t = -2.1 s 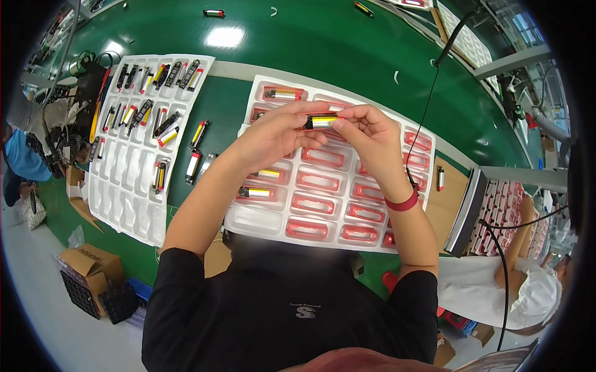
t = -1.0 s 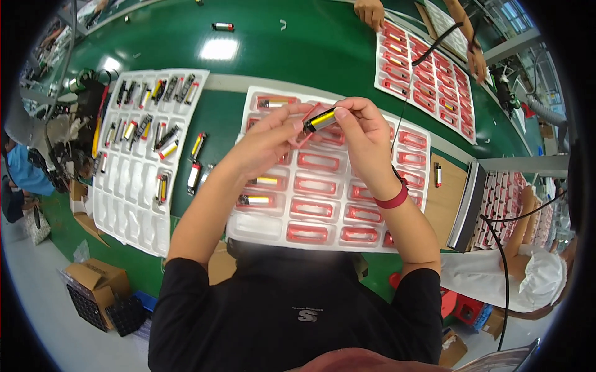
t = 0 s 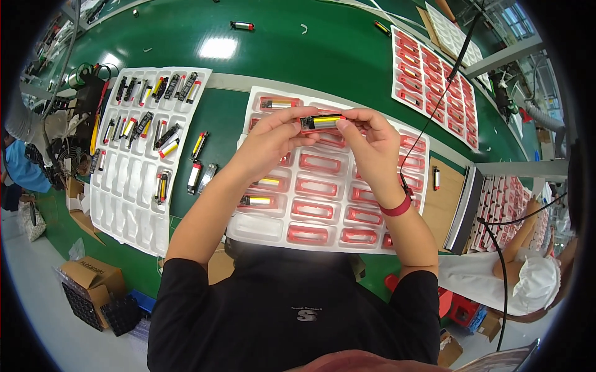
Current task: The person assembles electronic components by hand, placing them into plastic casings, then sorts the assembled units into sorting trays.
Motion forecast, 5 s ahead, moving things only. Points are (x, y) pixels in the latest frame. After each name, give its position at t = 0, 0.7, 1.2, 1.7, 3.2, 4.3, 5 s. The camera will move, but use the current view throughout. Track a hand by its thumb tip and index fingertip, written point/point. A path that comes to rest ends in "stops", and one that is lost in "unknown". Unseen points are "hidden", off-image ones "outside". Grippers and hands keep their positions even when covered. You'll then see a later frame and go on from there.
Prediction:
yellow battery module: (324, 122) (322, 123) (314, 124) hidden (262, 227) stops
red plastic casing: (317, 126) (318, 123) (315, 121) (311, 130) (261, 228) stops
silver battery module: (242, 25) (242, 25) (242, 25) (242, 25) (305, 35) (366, 99) (358, 98)
red plastic casing: (326, 113) (326, 113) (326, 113) (326, 113) (326, 113) (351, 98) (352, 99)
left hand: (297, 124)/(315, 109) (301, 126)/(314, 110) (307, 133)/(314, 115) (300, 137)/(308, 118) (252, 220)/(258, 213) (350, 109)/(360, 83) (352, 111)/(366, 87)
right hand: (340, 124)/(342, 115) (341, 122)/(340, 114) (331, 123)/(332, 108) (333, 138)/(331, 121) (313, 42)/(314, 37) (383, 105)/(378, 96) (377, 103)/(373, 94)

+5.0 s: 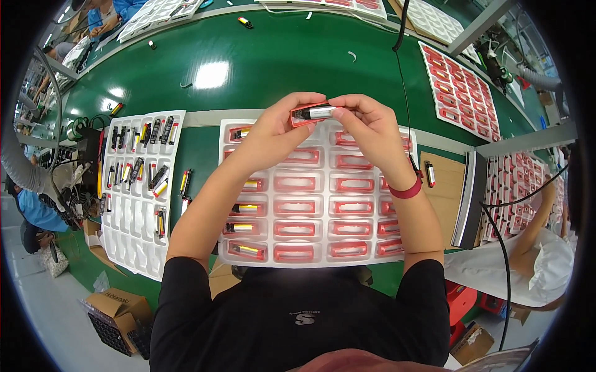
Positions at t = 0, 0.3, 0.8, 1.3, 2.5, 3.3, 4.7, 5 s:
silver battery module: (315, 113) (313, 113) hidden hidden (299, 134) stops
red plastic casing: (310, 114) (310, 114) (314, 114) (330, 111) (301, 134) stops
yellow and silver battery module: (185, 182) (185, 182) (185, 182) (185, 182) (333, 124) (337, 122) (311, 135) (310, 137)
red plastic casing: (301, 154) (301, 154) (301, 154) (301, 154) (301, 154) (289, 124) (304, 135) (307, 137)
left hand: (313, 126)/(323, 98) (316, 126)/(325, 99) (307, 123)/(316, 101) (313, 124)/(320, 107) (307, 152)/(303, 136) (287, 139)/(291, 111) (283, 148)/(314, 120) (291, 148)/(318, 122)
right hand: (336, 112)/(331, 103) (332, 116)/(330, 99) (334, 120)/(331, 98) (344, 125)/(340, 103) (350, 121)/(344, 115) (355, 131)/(352, 117) (336, 143)/(331, 135) (333, 144)/(326, 136)

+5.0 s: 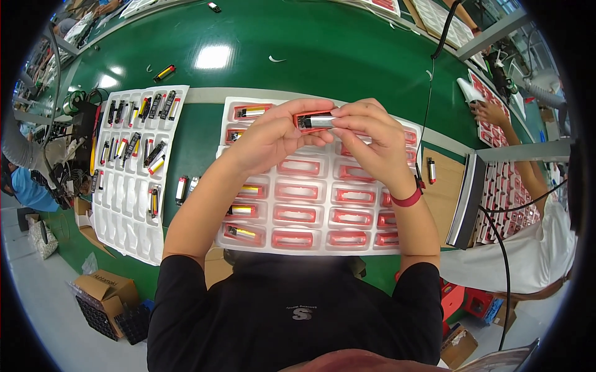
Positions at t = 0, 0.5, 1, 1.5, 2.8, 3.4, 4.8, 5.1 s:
yellow and silver battery module: (319, 121) (314, 128) (310, 135) (306, 140) hidden (304, 139) stops
red plastic casing: (315, 121) (324, 115) (332, 115) (306, 142) hidden (307, 140) stops
yellow battery module: (193, 185) (193, 185) (193, 185) (195, 186) (356, 125) (339, 110) hidden hidden
silver battery module: (182, 189) (182, 189) (182, 189) (182, 189) (182, 189) (182, 189) (295, 115) (351, 109)
red plastic casing: (299, 166) (299, 166) (299, 166) (299, 166) (313, 152) (321, 110) (245, 148) (297, 111)
left hand: (300, 129)/(328, 106) (311, 127)/(322, 105) (315, 132)/(329, 109) (195, 193)/(188, 186) (304, 152)/(312, 135) (317, 122)/(327, 99) (232, 119)/(239, 126) (275, 78)/(291, 98)
right hand: (343, 129)/(337, 120) (341, 125)/(339, 105) (348, 119)/(347, 102) (325, 135)/(327, 131) (370, 122)/(343, 94) (361, 111)/(353, 98) (312, 119)/(298, 108) (370, 111)/(359, 97)

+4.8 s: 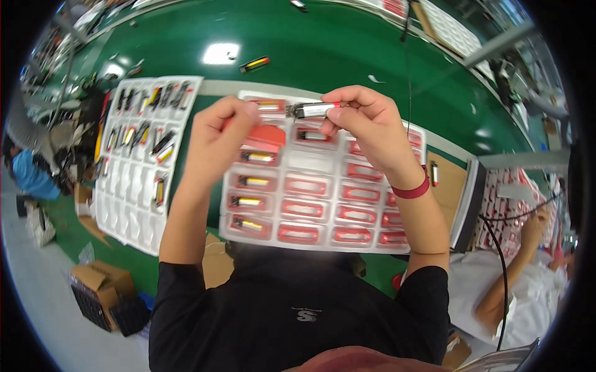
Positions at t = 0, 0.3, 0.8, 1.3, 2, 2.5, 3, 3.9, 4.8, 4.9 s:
silver battery module: (315, 110) (368, 108) (349, 108) (347, 115) (340, 115) (339, 115) (344, 116) (309, 162) stops
red plastic casing: (264, 138) (313, 107) (340, 109) (337, 109) (335, 115) (335, 114) (341, 112) (309, 162) stops
yellow battery module: (254, 64) (254, 64) (254, 64) (254, 64) (254, 64) (254, 64) (254, 64) (254, 64) (360, 112) (352, 114)
red plastic casing: (305, 185) (305, 185) (305, 185) (305, 185) (305, 185) (305, 185) (305, 185) (312, 187) (320, 112) (324, 105)
left hand: (253, 109)/(258, 117) (295, 74)/(308, 94) (322, 93)/(344, 97) (332, 125)/(340, 107) (334, 135)/(340, 106) (335, 121)/(340, 106) (329, 119)/(339, 107) (295, 193)/(302, 187) (313, 117)/(318, 101) (316, 119)/(324, 101)
right hand: (329, 115)/(317, 104) (384, 112)/(374, 98) (364, 112)/(361, 103) (364, 115)/(357, 108) (353, 123)/(349, 110) (355, 123)/(349, 109) (357, 125)/(359, 97) (330, 134)/(328, 127) (376, 113)/(371, 104) (371, 116)/(365, 106)

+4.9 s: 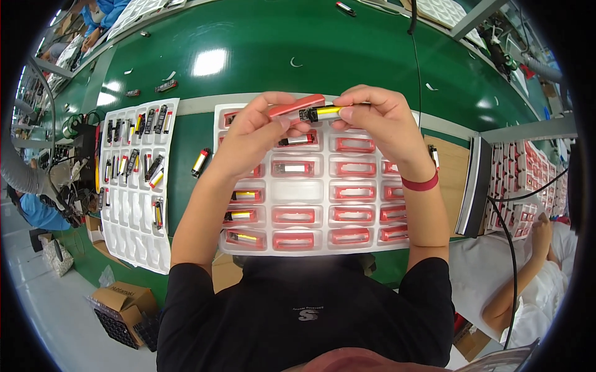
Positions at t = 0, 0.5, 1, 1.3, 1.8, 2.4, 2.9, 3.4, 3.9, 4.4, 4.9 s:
yellow battery module: (322, 113) (304, 115) (300, 112) (302, 112) (305, 125) (307, 140) (292, 190) stops
red plastic casing: (296, 106) (299, 114) (298, 111) (300, 111) (299, 111) (303, 139) (292, 191) (294, 192) stops
silver battery module: (434, 156) (434, 156) (434, 156) (434, 156) (434, 156) (434, 156) (429, 150) (327, 167) (195, 194) stops
yellow battery module: (167, 86) (167, 86) (167, 86) (167, 86) (167, 86) (167, 86) (167, 86) (167, 86) (205, 83) (234, 70) (312, 90)
left hand: (289, 123)/(295, 102) (300, 132)/(305, 99) (300, 124)/(305, 99) (300, 122)/(306, 98) (290, 122)/(297, 102) (294, 142)/(301, 133) (282, 191)/(281, 185) (164, 204)/(166, 202) (133, 193)/(134, 190) (207, 176)/(205, 170) (284, 168)/(290, 163)
right hand: (346, 110)/(338, 100) (327, 113)/(327, 103) (324, 111)/(321, 100) (323, 112)/(321, 101) (320, 115)/(313, 94) (321, 143)/(315, 138) (431, 154)/(436, 139) (236, 180)/(226, 178) (229, 88)/(217, 80) (257, 66)/(253, 59) (341, 88)/(326, 76)

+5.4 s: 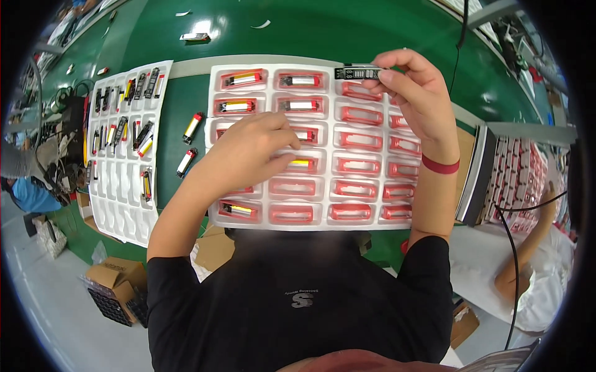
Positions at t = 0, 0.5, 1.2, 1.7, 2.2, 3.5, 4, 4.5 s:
yellow battery module: (359, 73) (358, 83) (378, 72) (364, 56) (352, 55) hidden (291, 191) (268, 359)
red plastic casing: (292, 187) (302, 189) (311, 54) (341, 55) (342, 55) (318, 195) (293, 190) (268, 359)
left hand: (285, 160)/(287, 153) (297, 195)/(300, 186) (294, 53)/(302, 37) (311, 61)/(338, 43) (314, 68)/(342, 45) (288, 178)/(301, 144) (94, 140)/(92, 137) unknown
right hand: (383, 71)/(374, 59) (377, 81)/(366, 68) (377, 69)/(369, 55) (376, 61)/(368, 47) (366, 62)/(367, 50) (337, 190)/(327, 169) (314, 177)/(315, 170) unknown

